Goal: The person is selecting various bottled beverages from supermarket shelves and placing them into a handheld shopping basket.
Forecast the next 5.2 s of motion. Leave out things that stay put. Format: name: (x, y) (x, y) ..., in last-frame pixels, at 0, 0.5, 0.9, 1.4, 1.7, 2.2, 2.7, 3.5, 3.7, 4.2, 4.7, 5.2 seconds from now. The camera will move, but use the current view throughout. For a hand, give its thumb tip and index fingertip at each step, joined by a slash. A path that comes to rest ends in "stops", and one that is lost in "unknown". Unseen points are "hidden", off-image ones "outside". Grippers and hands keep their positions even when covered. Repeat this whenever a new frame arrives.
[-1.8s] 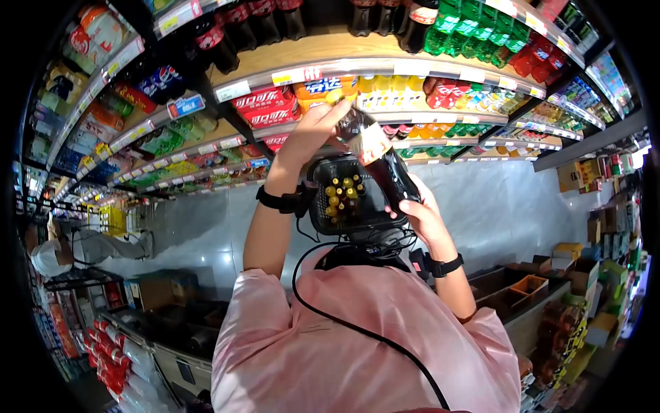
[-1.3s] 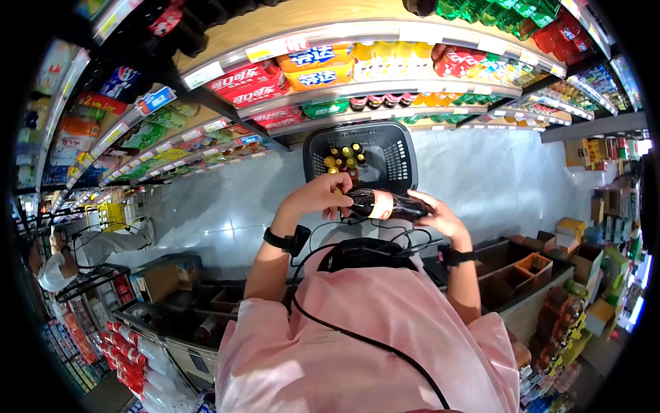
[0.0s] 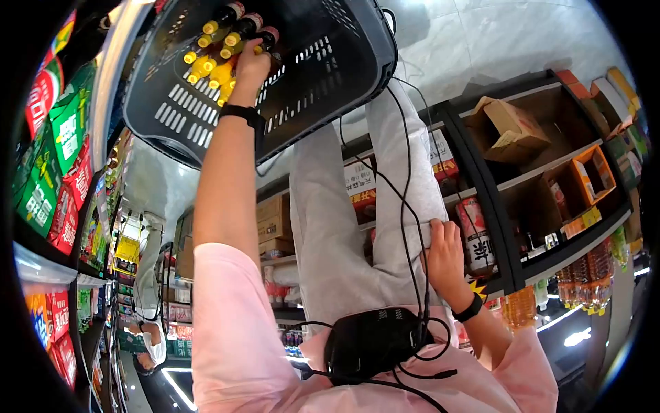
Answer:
cola bottle with yellow cap: (266, 39) hidden hidden hidden hidden hidden hidden hidden hidden hidden (253, 42) (253, 42)
cola bottle with yellow cap: hidden hidden hidden hidden hidden hidden hidden outside outside outside (251, 110) (275, 55)
left hand: (268, 49)/(260, 40) outside unknown
right hand: (431, 244)/(434, 220) (415, 242)/(418, 230) (417, 268)/(421, 238) (418, 282)/(423, 255) (415, 274)/(413, 252) outside outside outside outside outside (438, 249)/(443, 233) (458, 243)/(459, 226)

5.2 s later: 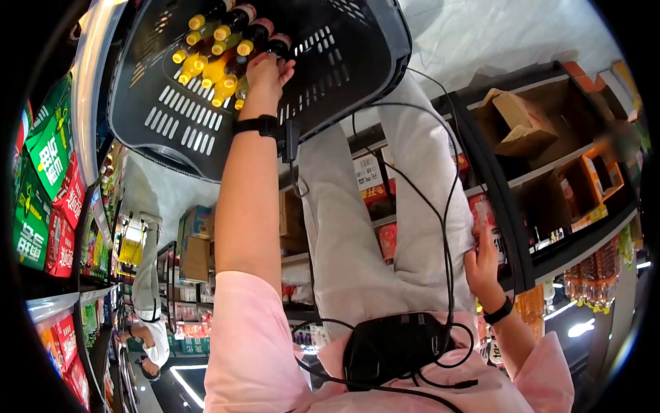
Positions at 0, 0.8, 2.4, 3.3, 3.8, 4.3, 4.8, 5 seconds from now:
green Sprite bottle: hidden hidden hidden outside (239, 73) outside outside outside
right hand: (475, 247)/(476, 229) (445, 247)/(454, 224) (558, 326)/(561, 314) outside (451, 229)/(450, 213) (458, 214)/(463, 200) (458, 226)/(465, 212) (450, 237)/(457, 222)

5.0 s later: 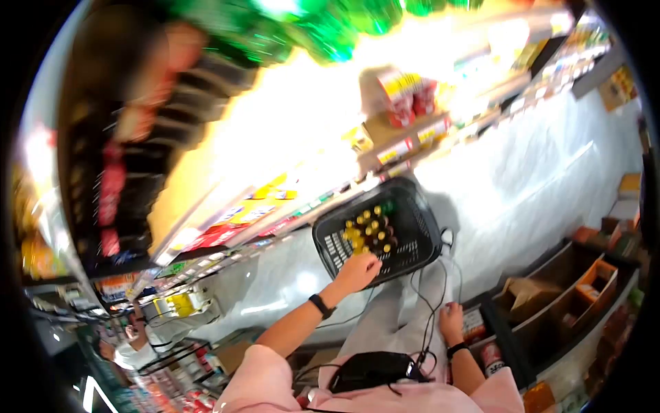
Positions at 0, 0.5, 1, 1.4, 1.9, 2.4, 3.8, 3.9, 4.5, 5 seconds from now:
green Sprite bottle: hidden (252, 0) (297, 1) (283, 17) (163, 398) (260, 381) (309, 375) (326, 368) (372, 277) (393, 221)
left hand: (379, 261)/(372, 266) (192, 26)/(157, 8) outside outside unknown
right hand: (443, 306)/(448, 302) (431, 312)/(432, 307) (436, 317)/(437, 313) (437, 317)/(438, 313) (454, 298)/(454, 292) outside/(288, 400) outside/(322, 401) outside/(346, 384) (433, 319)/(442, 305) (446, 317)/(453, 304)

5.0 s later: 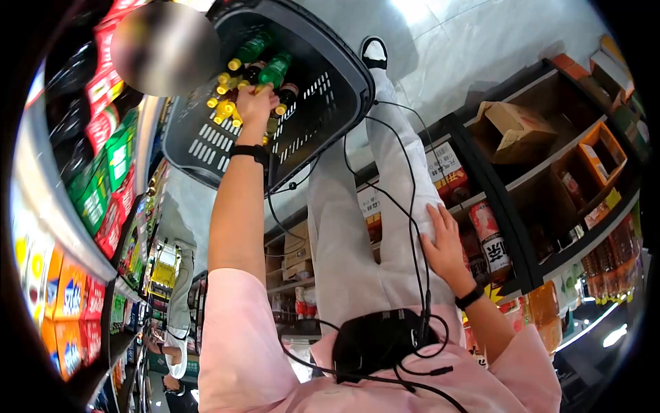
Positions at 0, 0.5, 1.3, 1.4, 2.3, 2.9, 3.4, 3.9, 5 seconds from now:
green Sprite bottle: (272, 73) (270, 58) (265, 58) stops
left hand: (271, 80)/(259, 83) (264, 58)/(255, 65) (238, 147)/(242, 158) (244, 264)/(251, 261) unknown
right hand: (424, 233)/(432, 204) (428, 225)/(434, 193) (404, 239)/(415, 214) (395, 251)/(404, 226) (401, 229)/(389, 214) (413, 254)/(413, 227) outside outside outside

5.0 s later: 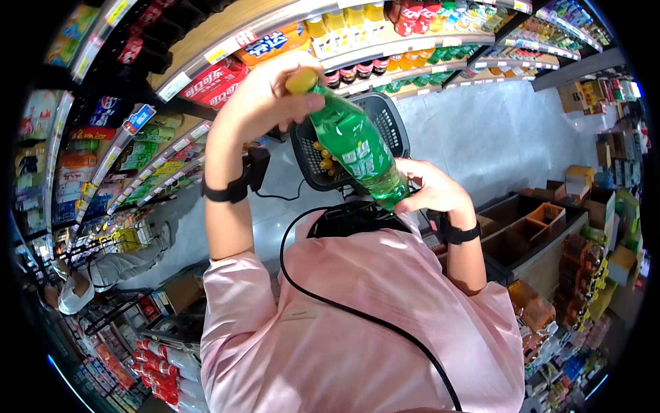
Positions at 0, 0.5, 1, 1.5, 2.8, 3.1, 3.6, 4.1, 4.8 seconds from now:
green Sprite bottle: (354, 145) (382, 127) (381, 130) (373, 138) hidden hidden hidden hidden hidden
green Sprite bottle: outside outside outside outside outside outside outside (360, 31) (351, 92)
left hand: (325, 86)/(323, 77) (379, 141)/(375, 130) (374, 142)/(370, 137) (368, 144)/(364, 139) outside outside outside outside outside
right hand: (395, 212)/(375, 178) (418, 175)/(420, 168) (423, 213)/(424, 199) (430, 208)/(430, 195) (417, 195)/(415, 193) (417, 199)/(415, 196) (418, 205)/(417, 201) (439, 126)/(425, 109) (390, 182)/(373, 130)

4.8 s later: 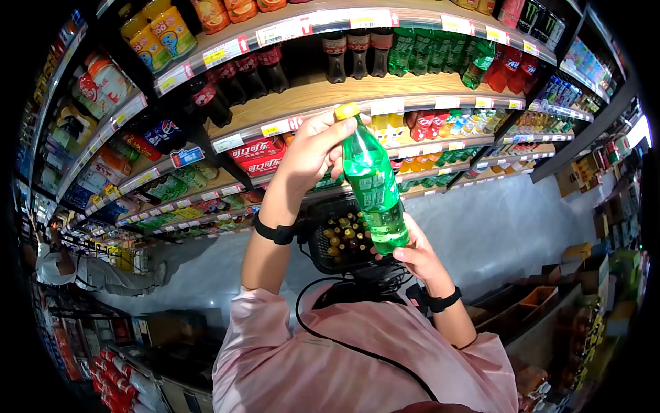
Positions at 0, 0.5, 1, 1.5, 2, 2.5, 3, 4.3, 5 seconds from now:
green Sprite bottle: (372, 184) (393, 208) (389, 222) (381, 238) (381, 235) hidden hidden hidden hidden
green Sprite bottle: (477, 63) (477, 63) (477, 63) (477, 63) (477, 63) (477, 63) (477, 63) (450, 96) (377, 181)
left hand: (349, 114)/(366, 116) (402, 181)/(399, 170) (387, 231)/(383, 224) (380, 244)/(374, 239) (381, 242)/(376, 238) (356, 224)/(356, 222) (371, 218)/(367, 221) (464, 104)/(451, 75) (349, 130)/(359, 143)
right hand: (394, 248)/(385, 213) (399, 253)/(389, 221) (416, 296)/(422, 294) (423, 297)/(425, 293) (424, 296)/(426, 293) (405, 280)/(406, 280) (408, 284)/(408, 284) (439, 246)/(442, 245) (411, 231)/(388, 206)

